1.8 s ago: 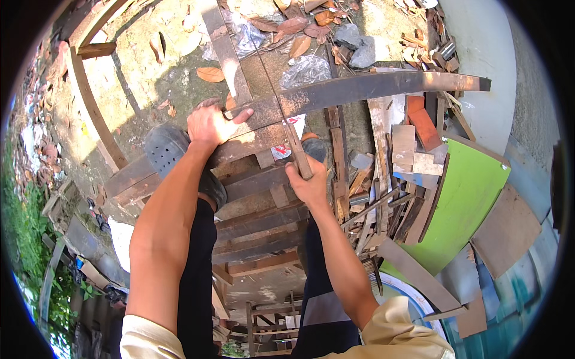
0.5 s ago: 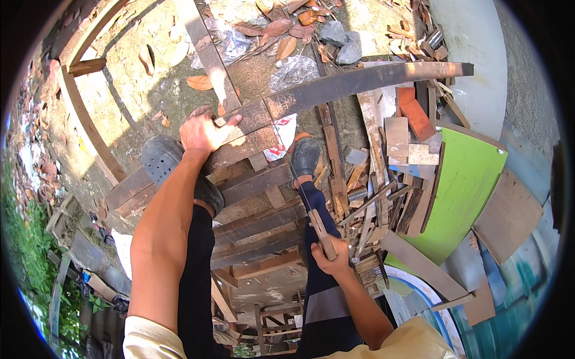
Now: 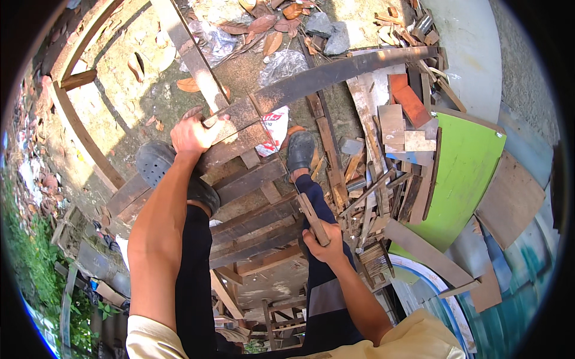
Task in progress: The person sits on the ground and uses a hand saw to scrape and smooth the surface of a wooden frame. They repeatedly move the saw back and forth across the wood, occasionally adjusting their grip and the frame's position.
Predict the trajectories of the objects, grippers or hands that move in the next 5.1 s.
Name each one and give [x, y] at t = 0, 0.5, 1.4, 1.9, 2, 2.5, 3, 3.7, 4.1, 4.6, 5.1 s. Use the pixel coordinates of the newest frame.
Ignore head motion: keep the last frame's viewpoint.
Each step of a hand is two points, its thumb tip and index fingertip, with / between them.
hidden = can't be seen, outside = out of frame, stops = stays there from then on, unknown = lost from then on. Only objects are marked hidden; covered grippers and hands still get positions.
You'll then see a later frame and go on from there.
hand saw with wooden handle: [289, 175] [288, 167] [278, 159] [269, 139] [268, 121] [305, 165] [320, 179] [324, 164] [285, 136] [262, 106] [300, 59]
long dark wooden plank: [341, 70] [336, 71] [333, 70] [340, 65] [353, 68] stops
left hand: [224, 119]/[205, 109] [222, 118]/[202, 112] [220, 121]/[200, 110] [221, 122]/[201, 111] [228, 116]/[208, 105] [208, 108]/[189, 100] [293, 163]/[277, 132] [261, 167]/[227, 135] [253, 148]/[212, 134] [249, 139]/[215, 131] [243, 113]/[213, 107]
right hand: [303, 227]/[303, 224] [305, 224]/[301, 211] [285, 212]/[289, 210] [277, 188]/[280, 182] [276, 148]/[280, 149] [309, 200]/[311, 202] [322, 212]/[324, 213] [331, 206]/[335, 205] [315, 189]/[313, 172] [297, 168]/[303, 150] [319, 117]/[318, 102]

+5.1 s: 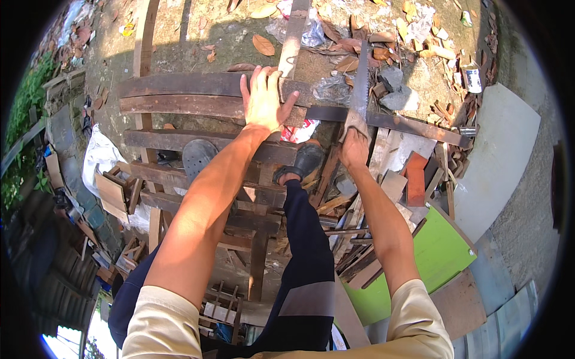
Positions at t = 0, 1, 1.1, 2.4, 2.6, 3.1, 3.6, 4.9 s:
hand saw with wooden handle: [360, 90] [376, 67] [380, 64] outside [176, 10] [182, 15] [243, 3] [232, 11]
long dark wooden plank: [391, 122] [394, 110] [395, 108] [250, 40] [193, 50] [215, 47] [212, 46] [216, 55]
left hand: [294, 95]/[277, 72] [290, 102]/[278, 78] [290, 102]/[279, 79] [165, 50]/[138, 46] [145, 62]/[126, 64] [143, 62]/[144, 65] [143, 65]/[139, 74] [139, 64]/[137, 73]
right hand: [342, 143]/[349, 131] [364, 109]/[369, 101] [367, 108]/[372, 99] [241, 49]/[241, 26] [201, 62]/[200, 40] [197, 62]/[204, 38] [247, 58]/[269, 37] [236, 65]/[256, 46]

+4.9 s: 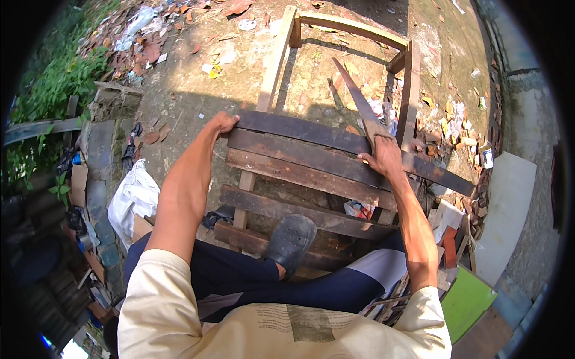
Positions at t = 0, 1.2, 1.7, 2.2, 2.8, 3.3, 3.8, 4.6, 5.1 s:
hand saw with wooden handle: [363, 106] [355, 107] [356, 108] [355, 109] [359, 108] [366, 103] [410, 109] [433, 138] [444, 181]
long dark wooden plank: [359, 145] [358, 145] [359, 145] [355, 145] [357, 145] [374, 149] [372, 151] [378, 158] [382, 162]
left hand: [240, 117]/[230, 124] [247, 120]/[250, 126] [247, 130]/[245, 129] [241, 128]/[240, 130] [245, 128]/[242, 128] [268, 118]/[254, 101] [351, 150]/[343, 127] [348, 154]/[339, 131] [338, 150]/[334, 128]
right hand: [360, 156]/[376, 144] [366, 158]/[379, 144] [367, 159]/[378, 142] [365, 160]/[377, 145] [366, 159]/[378, 146] [362, 158]/[375, 146] [393, 156]/[408, 150] [418, 175]/[431, 171] [431, 199]/[431, 196]

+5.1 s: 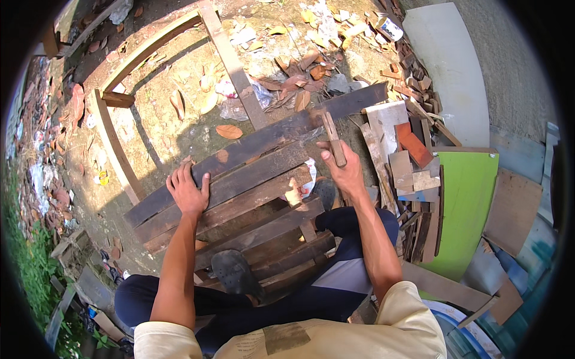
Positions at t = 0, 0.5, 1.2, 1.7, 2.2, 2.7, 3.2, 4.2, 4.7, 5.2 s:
hand saw with wooden handle: [325, 117] [305, 153] [303, 157] [303, 162] [295, 151] [295, 148] [293, 141] [294, 140] [296, 139] [348, 141]
long dark wooden plank: [256, 144] [263, 137] [271, 127] [270, 129] [276, 126] [276, 126] [277, 126] [277, 126] [279, 125] [270, 131]
left hand: [206, 175]/[188, 162] [235, 155]/[226, 134] [278, 132]/[265, 118] stops
right hand: [321, 152]/[323, 143] [314, 191]/[317, 188] [321, 195]/[319, 189] [323, 203]/[321, 203] [319, 201]/[317, 201] [317, 192]/[314, 197] [315, 188]/[314, 194] [315, 184]/[313, 191] [317, 183]/[316, 191] [354, 182]/[349, 192]

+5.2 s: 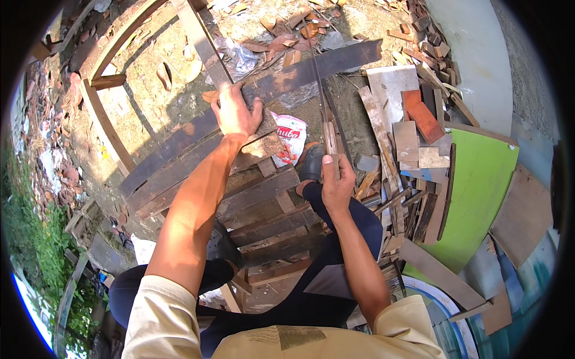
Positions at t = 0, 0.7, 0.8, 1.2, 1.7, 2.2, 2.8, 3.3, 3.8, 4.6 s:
hand saw with wooden handle: [324, 108] [328, 123] [339, 125] [343, 133] [343, 147] [338, 149] [341, 152] [336, 157] [339, 151] [330, 162]
long dark wooden plank: [244, 97] [216, 98] [202, 100] [232, 115] [250, 138] [256, 150] [248, 143] [253, 141] [259, 145] [265, 138]
shorter dark wooden plank: [193, 160] [193, 160] [193, 160] [193, 160] [193, 160] [193, 160] [187, 145] [187, 139] stops
left hand: [257, 99]/[240, 83] [204, 125]/[177, 114] [197, 123]/[168, 120] [207, 155]/[180, 141] [232, 169]/[205, 151] [240, 180]/[216, 162] [230, 169]/[205, 140] [250, 164]/[228, 136] [256, 164]/[241, 140] [264, 158]/[241, 131]
right hand: [327, 156]/[324, 167] [343, 181]/[340, 180] [349, 187]/[345, 184] [357, 201]/[352, 198] [353, 213]/[348, 206] [348, 217]/[342, 210] [351, 214]/[344, 212] [347, 213]/[341, 212] [349, 211]/[343, 209] [349, 220]/[342, 216]

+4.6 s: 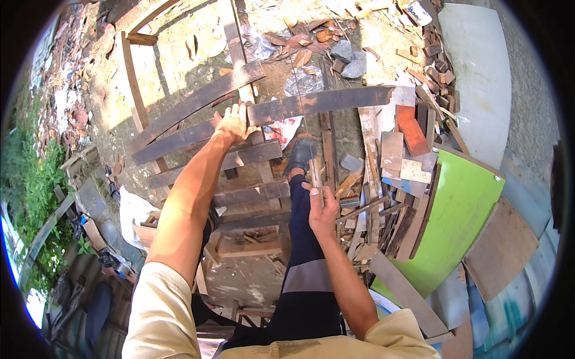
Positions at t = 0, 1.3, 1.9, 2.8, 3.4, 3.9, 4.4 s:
hand saw with wooden handle: [306, 136] [294, 149] [292, 146] [288, 155] [294, 164] [289, 151] [283, 117]
long dark wooden plank: [261, 113] [262, 113] [265, 112] [264, 111] [267, 109] stops
left hand: [256, 129]/[242, 104] [283, 109]/[269, 109] [280, 102]/[265, 106] [274, 105]/[260, 108] [275, 103]/[261, 105] stops
right hand: [313, 188]/[309, 186] [289, 208]/[299, 206] [294, 192]/[307, 174] [292, 193]/[298, 167] [297, 207]/[307, 176] [289, 193]/[299, 162] [283, 160]/[293, 132]

